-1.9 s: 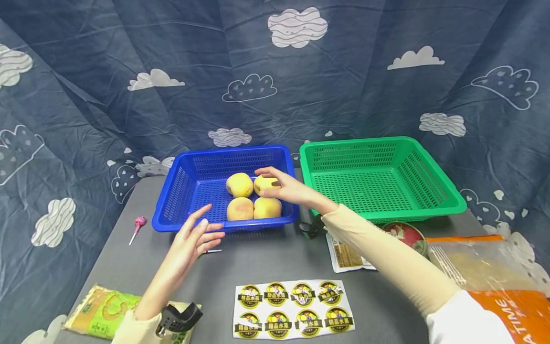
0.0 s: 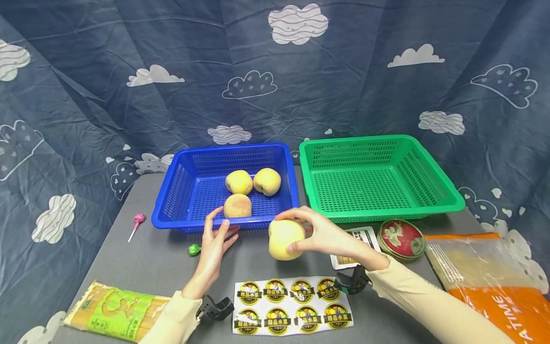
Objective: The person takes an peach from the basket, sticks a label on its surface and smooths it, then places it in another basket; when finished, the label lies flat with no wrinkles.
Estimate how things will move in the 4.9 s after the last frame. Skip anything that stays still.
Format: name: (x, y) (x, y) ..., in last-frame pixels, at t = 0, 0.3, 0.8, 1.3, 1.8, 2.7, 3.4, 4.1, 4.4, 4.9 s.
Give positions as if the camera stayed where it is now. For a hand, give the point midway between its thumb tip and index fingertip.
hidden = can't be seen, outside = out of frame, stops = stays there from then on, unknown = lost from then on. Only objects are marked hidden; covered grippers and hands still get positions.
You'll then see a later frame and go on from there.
yellow peach: (286, 239) (292, 252) stops
round black and gold label: (328, 290) (328, 290) (328, 290) (328, 290) (327, 289) (300, 249) (292, 244) stops
left hand: (232, 215) (232, 215) (233, 213) (297, 275) (311, 308) (308, 283) (299, 242) (296, 239) (296, 240) (301, 244)
right hand: (289, 232) (294, 246) (298, 244) (327, 258) (333, 283) (310, 236) (302, 242) (305, 238) (303, 234) (301, 243)

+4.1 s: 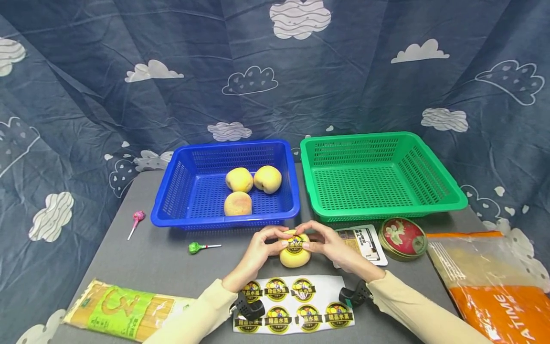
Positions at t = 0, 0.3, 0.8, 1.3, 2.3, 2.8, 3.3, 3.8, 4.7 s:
yellow peach: (295, 249) (296, 250) (294, 250) (295, 251) (296, 252) (295, 252) (296, 252) (295, 252) (345, 190)
round black and gold label: (295, 245) (296, 244) (293, 244) (295, 246) (295, 246) (296, 246) (295, 247) (293, 245) (347, 184)
left hand: (297, 238) (297, 239) (301, 243) (297, 240) (298, 240) (297, 240) (296, 239) (302, 241) (361, 186)
right hand: (305, 237) (303, 233) (302, 242) (307, 239) (307, 237) (304, 242) (306, 236) (311, 232) (396, 209)

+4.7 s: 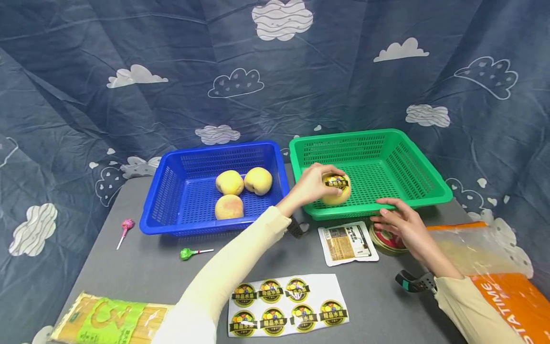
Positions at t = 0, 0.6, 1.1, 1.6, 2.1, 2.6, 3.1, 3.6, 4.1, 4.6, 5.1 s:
yellow peach: (334, 188) (330, 197) stops
yellow peach with pink blush: (229, 207) (229, 207) (229, 207) (229, 207) (229, 207) (227, 206) (234, 199) (263, 199) (287, 244) (290, 250) (289, 250)
round black and gold label: (336, 183) (335, 193) (327, 193) stops
left hand: (350, 183) (344, 193) (326, 177) (250, 214) (234, 213) (233, 213) (233, 214) (233, 214) (233, 215) (234, 214) (281, 271)
right hand: (384, 205) (385, 205) (382, 202) (313, 173) (241, 189) (230, 204) (238, 190) (267, 193) (293, 240) (296, 244) (313, 253)

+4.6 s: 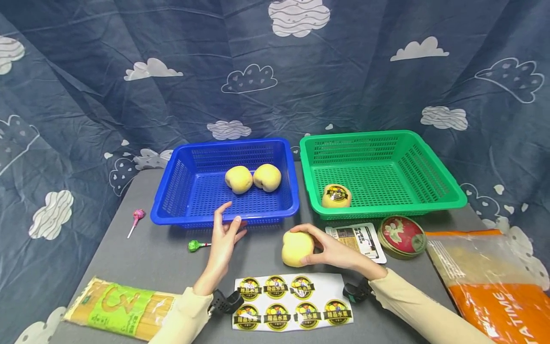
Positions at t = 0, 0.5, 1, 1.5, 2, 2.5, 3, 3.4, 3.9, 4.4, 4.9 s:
round black and gold label: (302, 288) (302, 288) (302, 288) (301, 262) (298, 247) stops
left hand: (243, 209) (288, 269) (292, 298) (294, 293) (301, 246) (307, 246) (308, 249) (305, 244) stops
right hand: (304, 243) (321, 253) (315, 281) (318, 257) (313, 236) (311, 245) (312, 247) (311, 243) (314, 239) (314, 241) (307, 246)

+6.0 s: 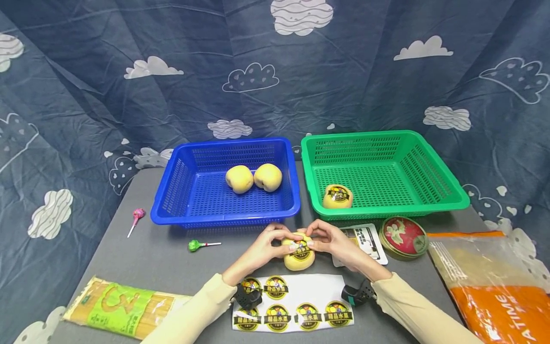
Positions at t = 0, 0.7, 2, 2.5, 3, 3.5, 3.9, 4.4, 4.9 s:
yellow peach with pink blush: (298, 251) (297, 252) (298, 253) (305, 253) (331, 189) (336, 167) (335, 171) (329, 177) (327, 176)
round black and gold label: (300, 249) (302, 250) (299, 250) (306, 249) (329, 182) (337, 161) (340, 167) (336, 169) (331, 171)
left hand: (306, 241) (304, 244) (306, 248) (323, 249) (346, 183) (352, 162) (351, 166) (351, 164) (325, 135)
right hand: (315, 238) (308, 246) (318, 238) (378, 217) (396, 208) (397, 208) (397, 208) (397, 209) (398, 202)

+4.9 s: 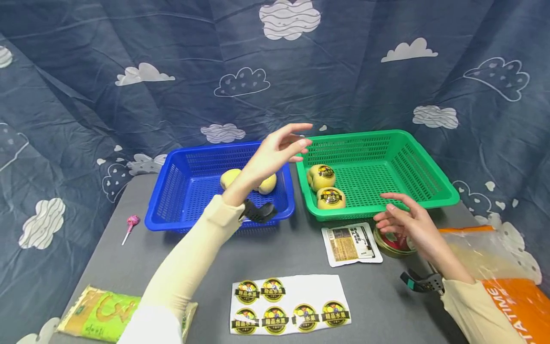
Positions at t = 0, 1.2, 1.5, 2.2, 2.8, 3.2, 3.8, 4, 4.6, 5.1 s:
yellow peach: (266, 183) (266, 183) (259, 181) (251, 182) (274, 192) (290, 240) (293, 248) stops
left hand: (316, 137) (245, 213) (243, 210) (244, 211) (245, 212) (245, 211) (245, 211) (246, 215) (264, 285) (265, 292)
right hand: (390, 200) (259, 160) (258, 172) (254, 177) (280, 185) (295, 232) (298, 244) (300, 239) (285, 276) (287, 286)

